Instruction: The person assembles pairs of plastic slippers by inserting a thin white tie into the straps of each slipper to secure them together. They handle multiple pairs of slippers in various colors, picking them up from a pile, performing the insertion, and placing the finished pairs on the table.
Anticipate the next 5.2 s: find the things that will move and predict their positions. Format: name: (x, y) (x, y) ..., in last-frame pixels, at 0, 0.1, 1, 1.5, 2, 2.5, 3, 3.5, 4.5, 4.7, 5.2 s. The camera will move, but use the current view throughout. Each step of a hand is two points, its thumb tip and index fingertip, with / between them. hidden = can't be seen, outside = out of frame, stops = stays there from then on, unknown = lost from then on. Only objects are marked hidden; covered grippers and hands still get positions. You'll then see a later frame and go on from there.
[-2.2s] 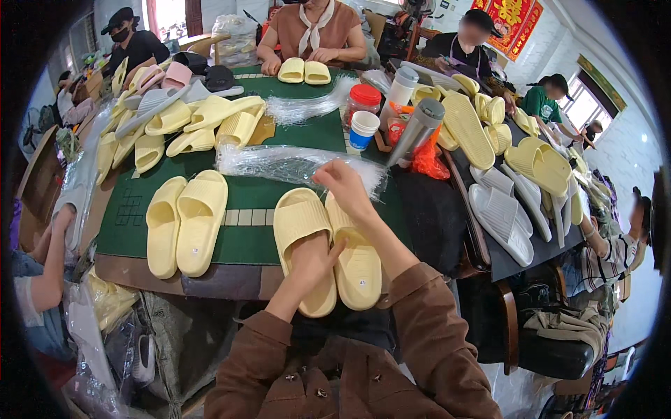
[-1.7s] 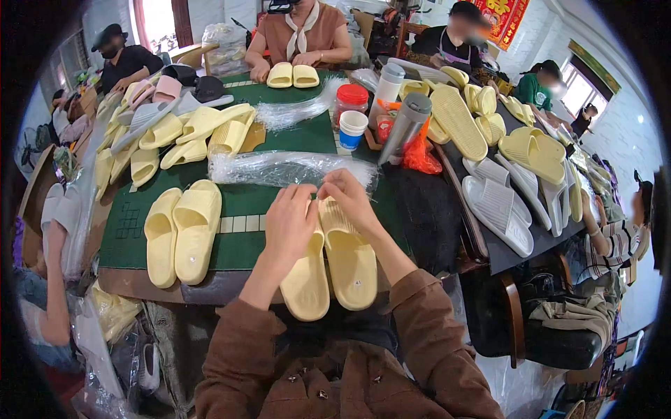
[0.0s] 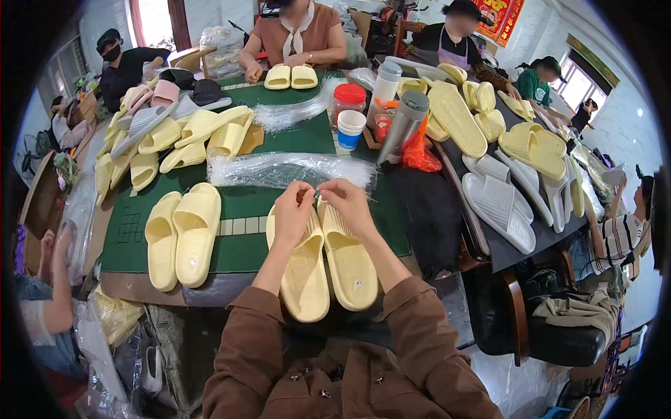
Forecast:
yellow slipper: (301, 260) (301, 260) (301, 260) (301, 260) (301, 260) (301, 260) (301, 260) (296, 247) (168, 241) stops
yellow slipper: (349, 255) (349, 255) (349, 255) (349, 255) (349, 255) (349, 255) (349, 255) (349, 245) (209, 236) (210, 232) (205, 237)
light grey slipper: (499, 212) (499, 212) (499, 212) (499, 212) (499, 212) (499, 212) (492, 204) (491, 218) (318, 248) (300, 256) (301, 259)
light grey slipper: (490, 171) (490, 171) (490, 171) (490, 171) (490, 171) (490, 171) (490, 171) (486, 177) (351, 221) (341, 230) (340, 236)
left hand: (310, 192)/(310, 190) (310, 192)/(310, 191) (314, 193)/(313, 193) (314, 194)/(317, 190) (316, 197)/(316, 184) (317, 197)/(312, 174) (313, 198)/(316, 185) (340, 277)/(334, 249) (190, 241)/(192, 229) (191, 242)/(189, 226) (293, 245)/(292, 221)
right hand: (322, 191)/(320, 187) (321, 192)/(320, 188) (320, 193)/(318, 189) (324, 188)/(326, 182) (348, 174)/(346, 174) (526, 188)/(522, 189) (503, 188)/(505, 179) (506, 199)/(503, 193) (350, 227)/(348, 213) (326, 229)/(330, 212) (355, 235)/(343, 231)

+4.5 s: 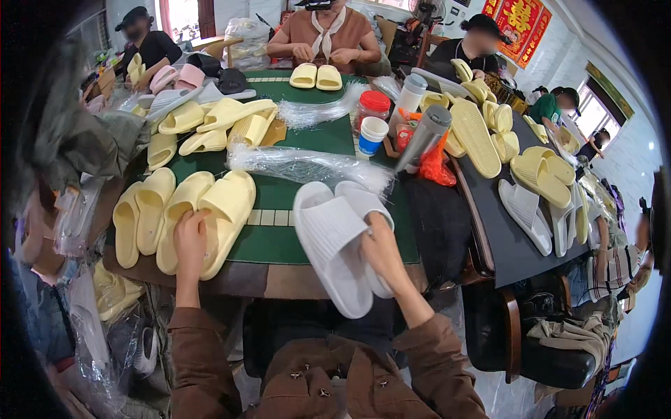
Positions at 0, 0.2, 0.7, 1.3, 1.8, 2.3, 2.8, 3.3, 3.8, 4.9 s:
light grey slipper: (331, 246) (312, 252) (314, 256) (305, 249) (304, 249) (305, 260) stops
light grey slipper: (369, 223) (358, 231) (356, 237) (349, 241) (358, 250) stops
thin white plastic tie: hidden hidden hidden hidden hidden hidden (383, 200) (376, 202) (384, 200) (326, 237)
left hand: (203, 224)/(207, 213) (205, 226)/(204, 210) (308, 240)/(311, 216) (302, 228)/(303, 207) (334, 227)/(339, 205) (338, 239)/(344, 219) (335, 239)/(342, 218) (336, 238)/(342, 217) (336, 238)/(342, 217) (313, 218)/(316, 197)
right hand: (366, 229)/(365, 216) (342, 229)/(347, 212) (369, 238)/(358, 232) (368, 253)/(377, 229) (391, 208)/(384, 197) (430, 152)/(427, 139) (387, 199)/(390, 196) (382, 201)/(380, 200) (393, 197)/(388, 197) (336, 250)/(338, 244)

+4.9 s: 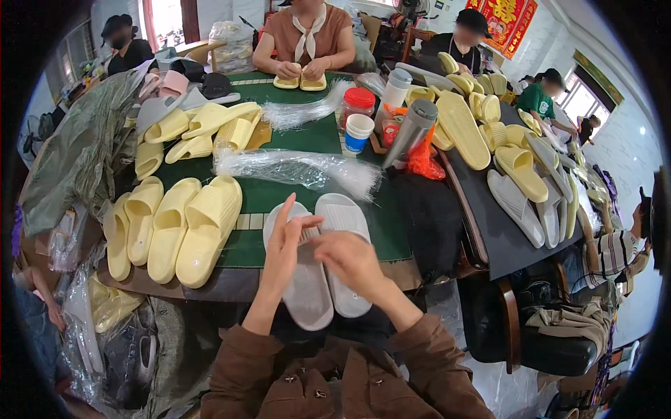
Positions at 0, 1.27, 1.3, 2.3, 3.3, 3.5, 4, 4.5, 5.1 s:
light grey slipper: (345, 249) (345, 249) (345, 249) (345, 249) (345, 251) (345, 251) (345, 249) (351, 266) (351, 266)
thin white plastic tie: (313, 239) (341, 294) (339, 294) (316, 280) hidden hidden hidden (337, 198) (305, 192)
left hand: (299, 221)/(301, 200) (326, 307)/(342, 316) (327, 308)/(342, 317) (305, 298)/(318, 292) (327, 276)/(301, 242) (336, 264)/(305, 238) (331, 243)/(308, 234) (340, 253)/(319, 257) (340, 250)/(319, 264)
right hand: (324, 251)/(325, 246) (365, 264)/(362, 269) (355, 272)/(350, 276) (326, 271)/(322, 268) (327, 242)/(326, 234) (326, 222)/(326, 214) (327, 231)/(328, 234) (341, 198)/(342, 197) (310, 187)/(308, 191)

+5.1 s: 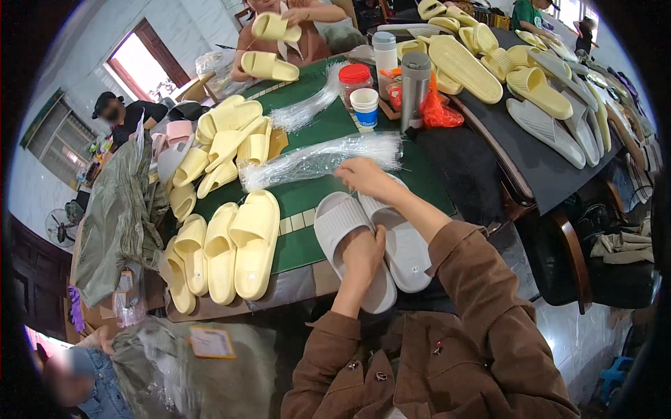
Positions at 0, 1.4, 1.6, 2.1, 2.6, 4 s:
thin white plastic tie: (337, 179) (355, 176) stops
left hand: (385, 224)/(370, 243) (351, 178)/(351, 180) (352, 177)/(352, 180) (350, 175)/(352, 177) (348, 175)/(349, 178) (343, 181)/(346, 176)
right hand: (339, 173)/(339, 177) (361, 165)/(356, 161) (362, 164)/(357, 162) (366, 162)/(362, 160) (361, 165)/(356, 164) (375, 154)/(366, 158)

